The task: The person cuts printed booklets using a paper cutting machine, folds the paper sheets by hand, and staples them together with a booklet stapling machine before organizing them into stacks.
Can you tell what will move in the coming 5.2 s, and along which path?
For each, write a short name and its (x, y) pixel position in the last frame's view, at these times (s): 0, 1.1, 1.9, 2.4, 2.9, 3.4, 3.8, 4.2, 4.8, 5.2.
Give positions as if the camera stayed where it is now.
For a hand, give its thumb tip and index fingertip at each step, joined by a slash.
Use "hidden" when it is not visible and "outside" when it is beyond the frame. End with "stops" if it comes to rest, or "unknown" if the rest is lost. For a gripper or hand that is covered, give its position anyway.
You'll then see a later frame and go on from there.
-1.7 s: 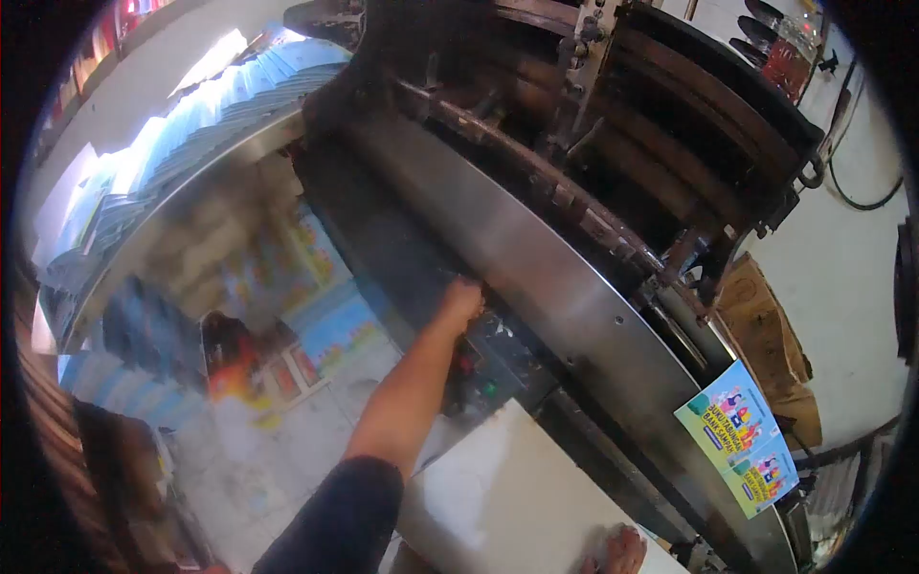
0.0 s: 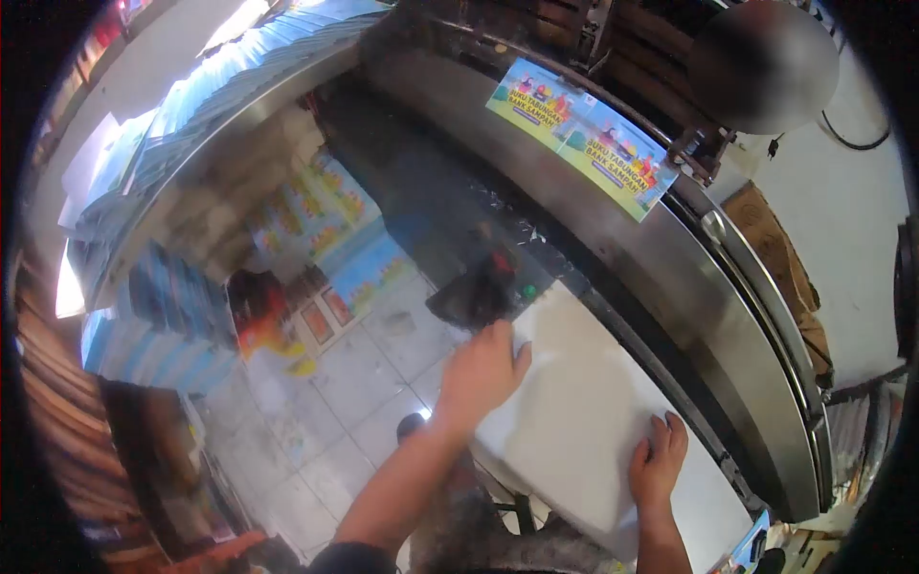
blue booklet with colourful cover: (582, 139) (490, 57) (246, 339) (51, 301) hidden hidden (105, 237) outside (352, 28) (348, 38)
left hand: (527, 350)/(501, 338) (460, 85)/(460, 91) (252, 354)/(261, 348) unknown
right hand: (646, 443)/(657, 421) (616, 353)/(635, 361) (512, 376)/(564, 312) (236, 112)/(249, 117) (207, 13)/(218, 32) unknown

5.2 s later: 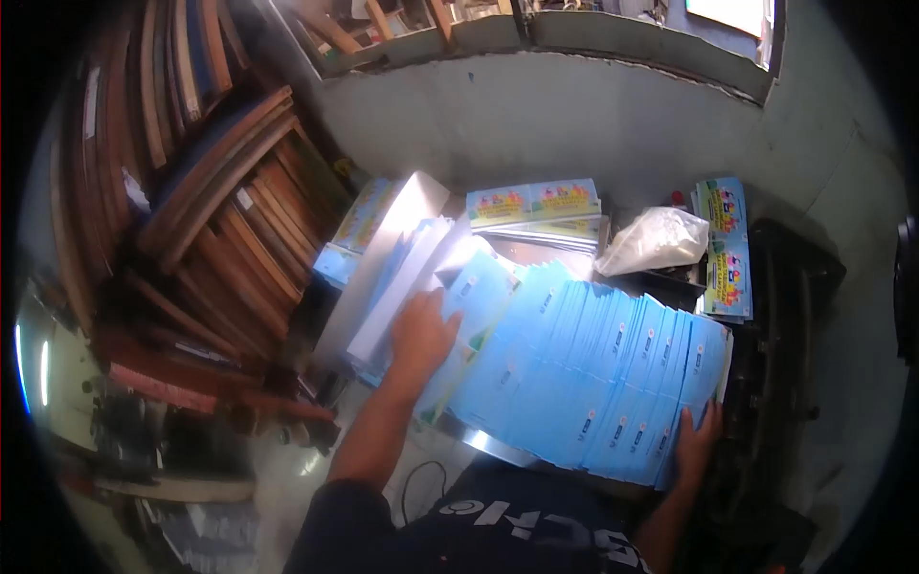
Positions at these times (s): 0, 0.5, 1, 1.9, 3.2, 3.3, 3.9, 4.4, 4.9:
blue booklet with colourful cover: (701, 390) (714, 404) stops
booklet with loose white pages: (412, 284) (407, 287) (380, 285) (349, 203) (459, 326) stops
small bunch of blue booklets: hidden hidden hidden hidden (646, 383) (651, 379) (614, 371) (604, 363) (604, 354)
left hand: (461, 325)/(435, 290) (367, 300)/(362, 298) (317, 294)/(312, 295) (201, 212)/(206, 194) (554, 355)/(554, 318) (552, 352)/(556, 316) (576, 362)/(575, 358) (543, 360)/(554, 344) (519, 321)/(531, 342)
right hand: (685, 415)/(712, 402) (534, 368)/(543, 331) outside/(305, 528) (464, 283)/(501, 272) (669, 398)/(668, 377) (669, 392)/(672, 372) (642, 400)/(628, 387) (645, 388)/(629, 377) (660, 381)/(645, 366)

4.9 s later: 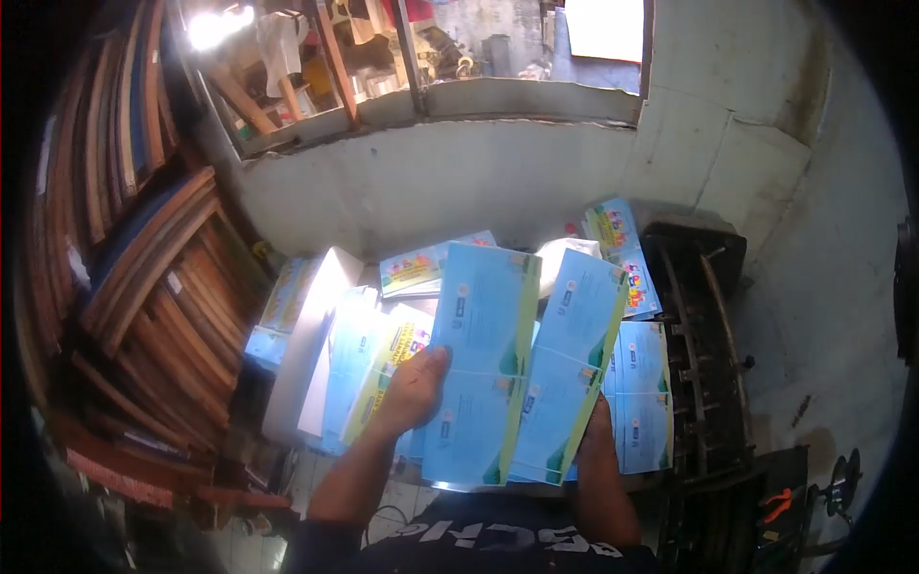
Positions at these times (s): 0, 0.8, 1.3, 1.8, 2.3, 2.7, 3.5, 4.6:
booklet with loose white pages: (385, 362) (385, 362) (385, 362) (385, 362) (385, 362) (385, 362) (393, 351) (610, 379)
small bunch of blue booklets: (524, 367) (474, 370) (495, 384) (538, 363) (548, 374) (608, 384) (611, 386) (569, 385)
left hand: (441, 351)/(456, 370) (395, 330)/(405, 335) (437, 362)/(444, 374) (434, 360)/(437, 359) (458, 364)/(462, 361) (594, 378)/(595, 374) (402, 373)/(375, 345) (597, 380)/(589, 363)
right hand: (585, 380)/(567, 373) (562, 396)/(526, 385) (542, 377)/(520, 374) (590, 370)/(589, 353) (612, 382)/(609, 365) (632, 399)/(644, 370) (644, 405)/(658, 382) (648, 375)/(649, 369)

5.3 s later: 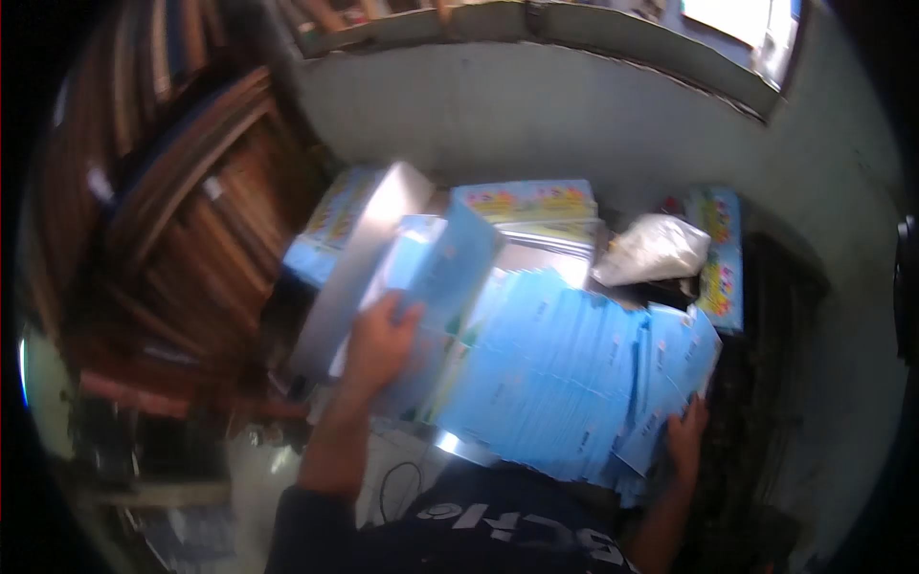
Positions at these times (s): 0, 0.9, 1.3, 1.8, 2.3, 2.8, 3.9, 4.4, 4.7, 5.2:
large stack of blue booklets: (553, 376) (553, 376) (553, 376) (553, 376) (560, 385) (627, 396) (601, 453) (605, 452) (599, 459) (608, 434)
light blue booklet: (438, 309) (451, 338) (438, 328) (654, 408) (645, 402) hidden hidden hidden hidden hidden
left hand: (418, 306)/(412, 308) (467, 331)/(433, 300) (434, 316)/(423, 300) (648, 392)/(630, 352) (503, 342)/(467, 339) (619, 374)/(616, 339) (469, 354)/(508, 356) (479, 372)/(519, 356) (473, 385)/(513, 372) (520, 332)/(549, 345)
right hand: (671, 414)/(694, 393) (676, 412)/(697, 396) (661, 407)/(687, 390) (708, 395)/(694, 375) (650, 414)/(677, 388) (645, 415)/(657, 384) (702, 468)/(670, 440) (699, 477)/(683, 441) (681, 491)/(668, 460) (695, 455)/(712, 429)

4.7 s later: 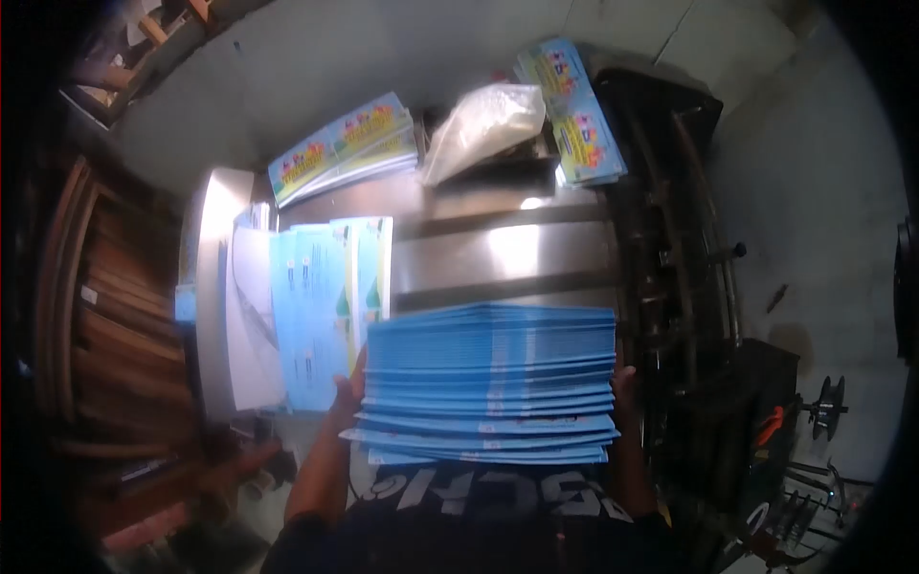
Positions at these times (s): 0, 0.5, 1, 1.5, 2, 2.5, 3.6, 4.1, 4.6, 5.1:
large stack of blue booklets: (491, 385) (491, 350) (505, 351) (482, 367) (509, 370) (501, 352) (501, 345) (505, 361) (515, 371) (519, 368)
left hand: (333, 357)/(380, 321) (352, 281)/(400, 277) (344, 288)/(410, 308) (375, 291)/(407, 303) (369, 344)/(389, 319) (329, 350)/(375, 321) (375, 291)/(407, 281) (418, 284)/(406, 272) (476, 322)/(431, 266) (478, 316)/(432, 267)
right hand: (630, 371)/(600, 341) (617, 335)/(629, 295) (367, 432)/(361, 351) (471, 349)/(491, 270) (645, 299)/(600, 264) (657, 342)/(608, 305) (530, 441)/(559, 371) (511, 427)/(498, 390) (511, 415)/(587, 382) (522, 422)/(557, 376)

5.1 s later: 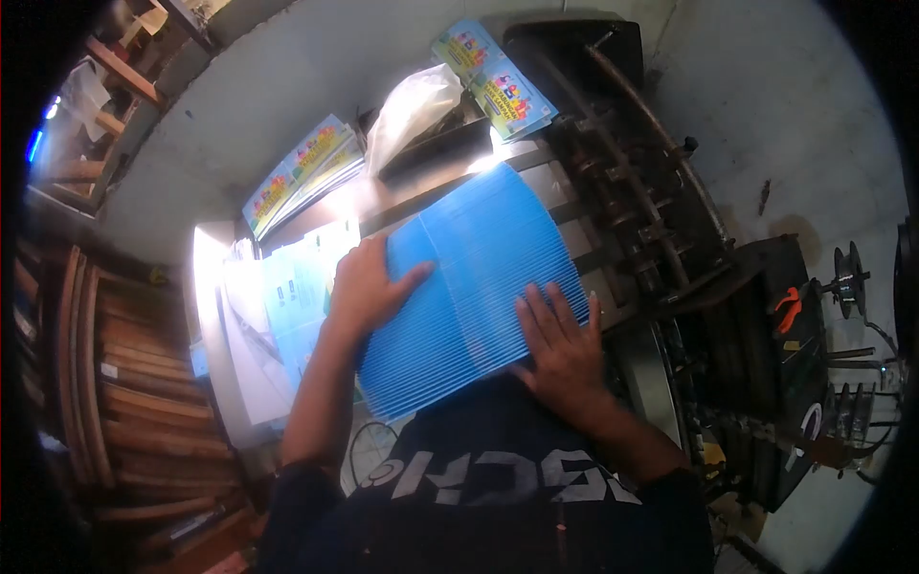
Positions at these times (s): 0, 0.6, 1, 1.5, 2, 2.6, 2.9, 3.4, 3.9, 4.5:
left hand: (430, 266)/(386, 240) (433, 283)/(384, 244) (448, 312)/(389, 258) (451, 313)/(389, 258) (446, 305)/(391, 251) (448, 310)/(387, 238) (446, 304)/(400, 242) (461, 299)/(438, 267) (461, 294)/(433, 262) (461, 292)/(431, 261)
right hand: (506, 364)/(522, 305) (523, 354)/(521, 302) (534, 353)/(512, 298) (533, 353)/(506, 300) (527, 350)/(496, 300) (525, 341)/(498, 296) (514, 332)/(492, 294) (516, 341)/(504, 316) (502, 353)/(490, 285) (509, 357)/(499, 279)

